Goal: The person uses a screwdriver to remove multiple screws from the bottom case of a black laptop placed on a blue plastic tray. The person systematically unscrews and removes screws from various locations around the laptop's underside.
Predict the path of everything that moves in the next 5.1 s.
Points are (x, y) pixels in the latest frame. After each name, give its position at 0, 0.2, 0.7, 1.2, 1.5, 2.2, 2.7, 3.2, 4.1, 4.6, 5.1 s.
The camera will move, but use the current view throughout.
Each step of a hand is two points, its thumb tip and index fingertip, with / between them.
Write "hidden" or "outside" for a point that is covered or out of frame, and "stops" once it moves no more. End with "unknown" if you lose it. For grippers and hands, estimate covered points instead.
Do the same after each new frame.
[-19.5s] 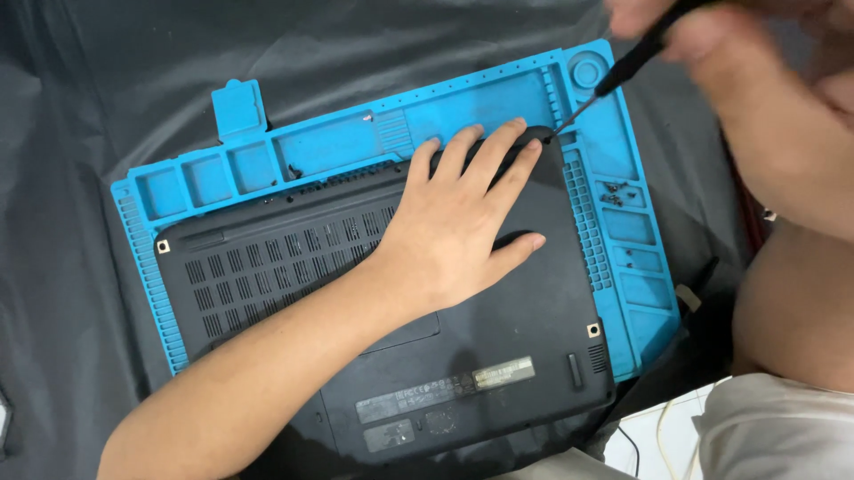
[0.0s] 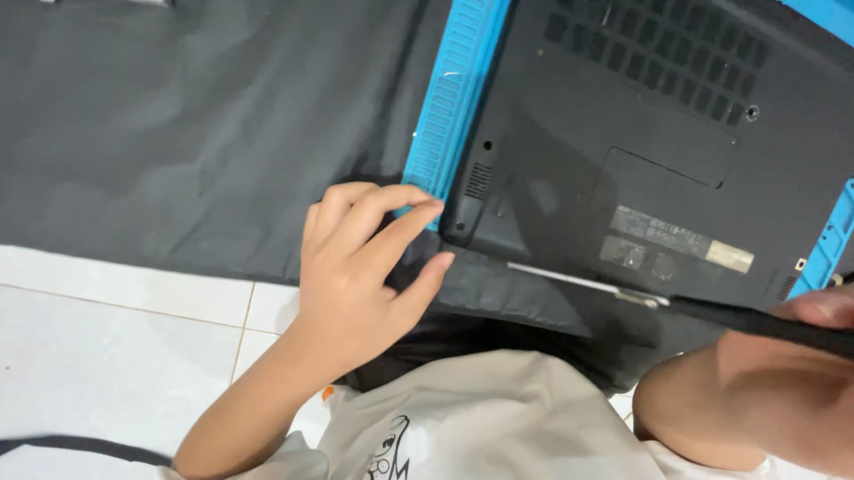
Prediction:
black-handled screwdriver: (707, 311) (665, 275) (639, 247) (601, 241) (605, 246) (587, 259) (588, 256) (577, 264) (575, 264) (559, 254) (558, 261)
left hand: (444, 257)/(443, 216) (443, 254)/(437, 210) (442, 243)/(440, 203) (446, 242)/(446, 209) stops
right hand: outside/(846, 311) (842, 347)/(819, 295) (776, 294)/(775, 273) (657, 244)/(686, 230) (626, 232)/(705, 199) (657, 271)/(657, 185) (642, 293)/(642, 195) (603, 342)/(678, 239) (621, 295)/(641, 233) (579, 328)/(635, 234) (562, 339)/(621, 208)

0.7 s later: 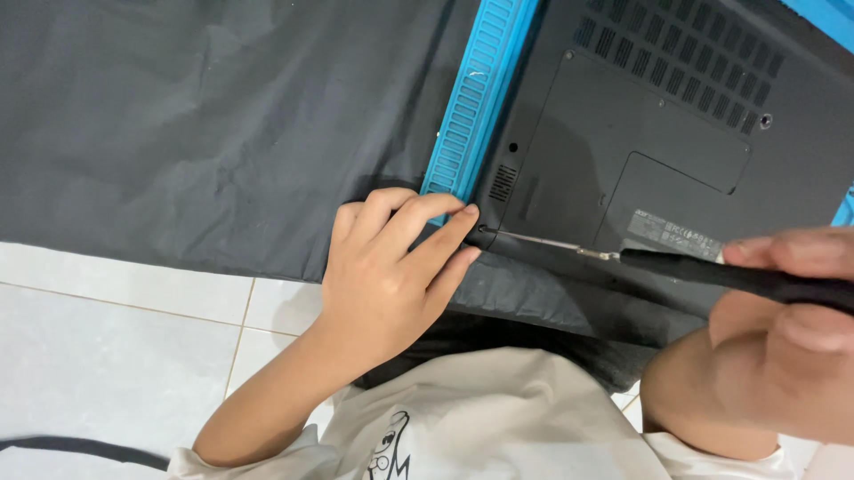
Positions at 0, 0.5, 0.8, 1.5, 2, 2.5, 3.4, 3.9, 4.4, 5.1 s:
black-handled screwdriver: (667, 265) (655, 266) (658, 270) (629, 279) (636, 278) (632, 288) (633, 289) (629, 282) (623, 288) (658, 296)
right hand: (807, 321)/(805, 299) (719, 275)/(744, 260) (680, 258)/(766, 230) (701, 295)/(706, 210) (688, 317)/(701, 222) (646, 364)/(758, 275) (670, 319)/(718, 267) (632, 353)/(737, 275) (611, 361)/(714, 244) (619, 353)/(653, 296)

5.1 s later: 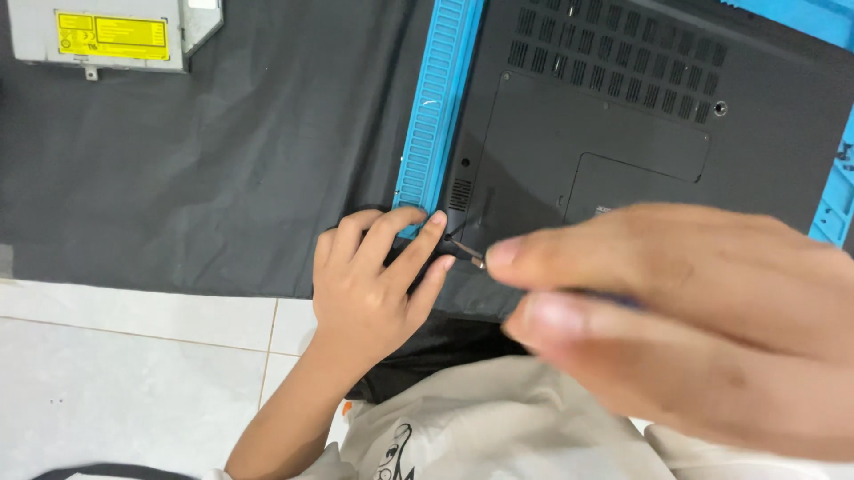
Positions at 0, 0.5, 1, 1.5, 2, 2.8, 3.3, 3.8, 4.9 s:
black-handled screwdriver: (554, 289) (512, 260) (531, 321) (788, 352) outside (725, 386) (758, 378) (738, 384) (816, 342)
left hand: (447, 255)/(441, 216) (444, 259)/(444, 217) (438, 265)/(445, 219) (467, 254)/(464, 209) (799, 231)/(842, 212) (820, 192)/(816, 196) (813, 199)/(808, 204) (808, 205)/(798, 208) (754, 266)/(753, 242)
right hand: (543, 344)/(522, 292) (547, 317)/(574, 262) (493, 380)/(481, 343) (770, 332)/(771, 319) outside/(847, 379) (743, 419)/(735, 411) (788, 409)/(783, 400) (762, 421)/(777, 424) (846, 407)/(809, 369)

